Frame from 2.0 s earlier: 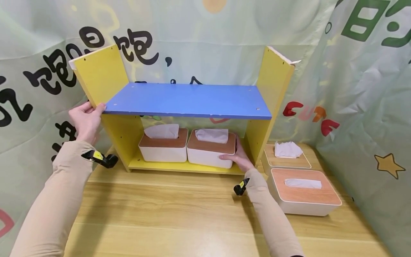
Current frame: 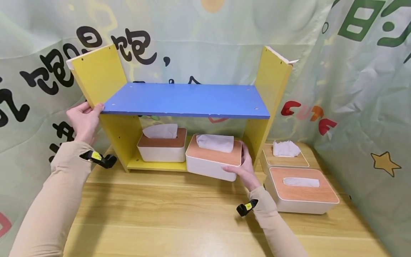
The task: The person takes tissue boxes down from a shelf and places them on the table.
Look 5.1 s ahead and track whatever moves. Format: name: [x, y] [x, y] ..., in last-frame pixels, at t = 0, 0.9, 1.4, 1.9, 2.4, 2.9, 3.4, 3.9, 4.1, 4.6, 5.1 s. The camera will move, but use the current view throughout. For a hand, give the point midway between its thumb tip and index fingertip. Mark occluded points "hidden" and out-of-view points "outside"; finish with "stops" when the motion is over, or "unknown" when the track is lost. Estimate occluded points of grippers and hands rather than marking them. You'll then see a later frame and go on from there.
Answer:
white tissue box with wooden lid: [213, 158] [219, 168] [221, 174] [224, 179] [225, 182] [225, 184] [225, 186] [227, 187] stops
right hand: [235, 154] [241, 166] [244, 171] [247, 176] [247, 179] [247, 181] [247, 182] [249, 183] stops

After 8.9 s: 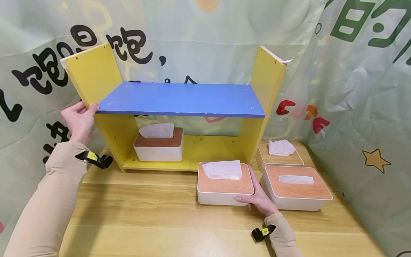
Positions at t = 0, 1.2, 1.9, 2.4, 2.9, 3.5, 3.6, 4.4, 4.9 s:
right hand: [247, 181] [247, 181] [247, 181] [247, 180] [247, 177] [246, 172] [247, 171] [225, 154] [205, 141]

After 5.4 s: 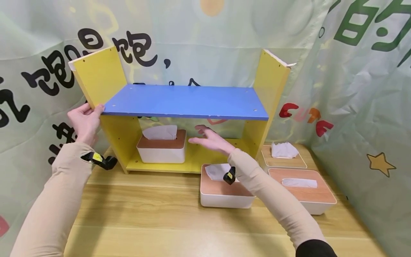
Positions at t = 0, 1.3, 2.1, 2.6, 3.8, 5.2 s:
right hand: [195, 133] [181, 139] [181, 141] [181, 140] [182, 140] [174, 132]

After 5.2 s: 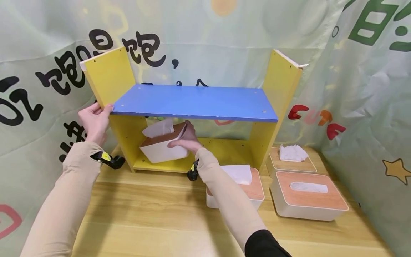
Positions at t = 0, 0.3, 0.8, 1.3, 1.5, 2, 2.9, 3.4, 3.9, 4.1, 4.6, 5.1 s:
white tissue box with wooden lid: [164, 143] [163, 142] [162, 142] [162, 144] [162, 146] [162, 151] [161, 164] [160, 170] [160, 175] [160, 177] [161, 181] [161, 184]

